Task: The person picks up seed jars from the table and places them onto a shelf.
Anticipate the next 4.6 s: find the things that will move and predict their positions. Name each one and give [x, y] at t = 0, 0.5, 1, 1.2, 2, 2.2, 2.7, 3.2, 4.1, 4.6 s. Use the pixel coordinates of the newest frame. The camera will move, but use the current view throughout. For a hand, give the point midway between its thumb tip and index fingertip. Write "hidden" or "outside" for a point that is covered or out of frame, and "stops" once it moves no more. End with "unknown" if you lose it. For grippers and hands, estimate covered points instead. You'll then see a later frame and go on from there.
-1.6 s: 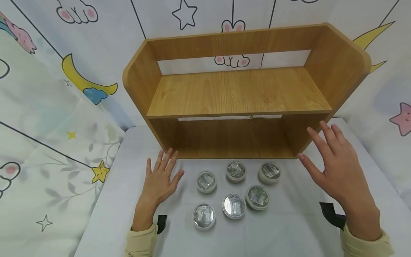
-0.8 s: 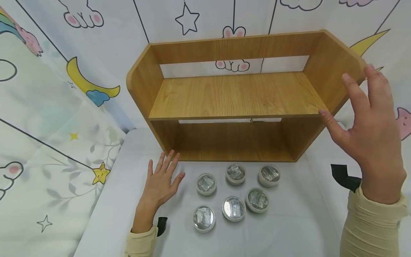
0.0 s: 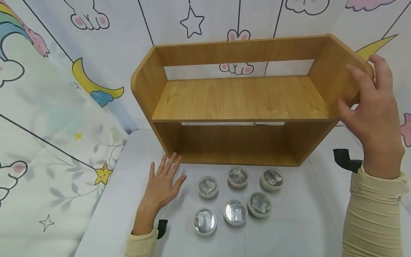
clear seed jar with yellow label: [208, 188] [208, 188] [208, 188] [208, 188] [208, 188] [208, 188] [208, 189] [207, 187] [193, 159] [190, 142]

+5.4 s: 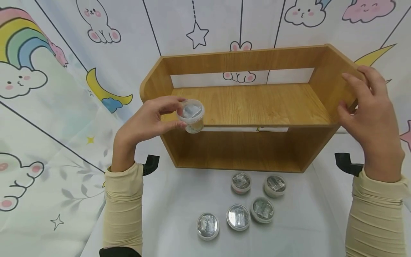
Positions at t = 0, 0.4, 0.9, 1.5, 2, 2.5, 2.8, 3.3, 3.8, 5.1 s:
clear seed jar with yellow label: [192, 115] [192, 105] [190, 100] stops
left hand: [183, 122] [185, 110] [184, 103] [186, 103] [188, 99] [172, 87] [158, 83] [152, 89] stops

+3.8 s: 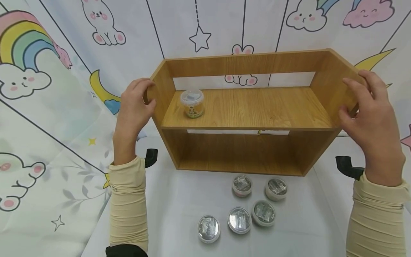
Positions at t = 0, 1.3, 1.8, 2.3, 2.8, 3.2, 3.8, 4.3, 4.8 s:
clear seed jar with yellow label: [276, 189] [276, 189] [276, 189] [276, 189] [276, 189] [276, 189] [275, 187] [275, 186] [278, 180]
right hand: [350, 91] [326, 120] [298, 157] [286, 180] [282, 191] [281, 195] [283, 196] [286, 196] [289, 191]

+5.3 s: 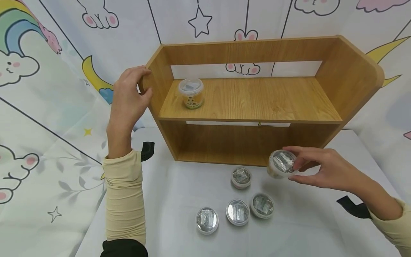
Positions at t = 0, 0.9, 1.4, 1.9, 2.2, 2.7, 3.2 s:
clear seed jar with yellow label: [282, 164] [270, 131] [268, 109] [253, 97] [249, 93] [240, 91] [235, 93]
right hand: [294, 175] [291, 145] [288, 120] [270, 103] [264, 96] [252, 93] [247, 93]

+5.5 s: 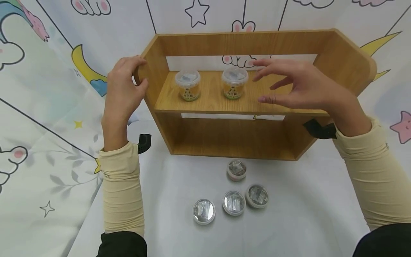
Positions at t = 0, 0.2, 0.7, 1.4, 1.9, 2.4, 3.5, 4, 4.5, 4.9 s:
clear seed jar with yellow label: [257, 196] [257, 196] [257, 196] [257, 196] [257, 196] [257, 196] [261, 192] [272, 174] [282, 156] [289, 138]
right hand: [260, 93] [263, 106] [268, 147] [266, 183] [269, 196] [270, 205] [274, 203] [286, 187] [299, 168] [310, 150]

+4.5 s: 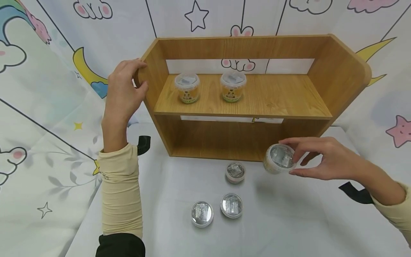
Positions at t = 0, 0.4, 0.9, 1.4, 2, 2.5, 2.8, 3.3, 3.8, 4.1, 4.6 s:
clear seed jar with yellow label: [279, 158] [286, 140] [294, 112] [295, 96] [290, 87] stops
right hand: [296, 171] [307, 152] [316, 122] [316, 106] [305, 94] [303, 90] [303, 90] [302, 90] [309, 83] [316, 79] [339, 67]

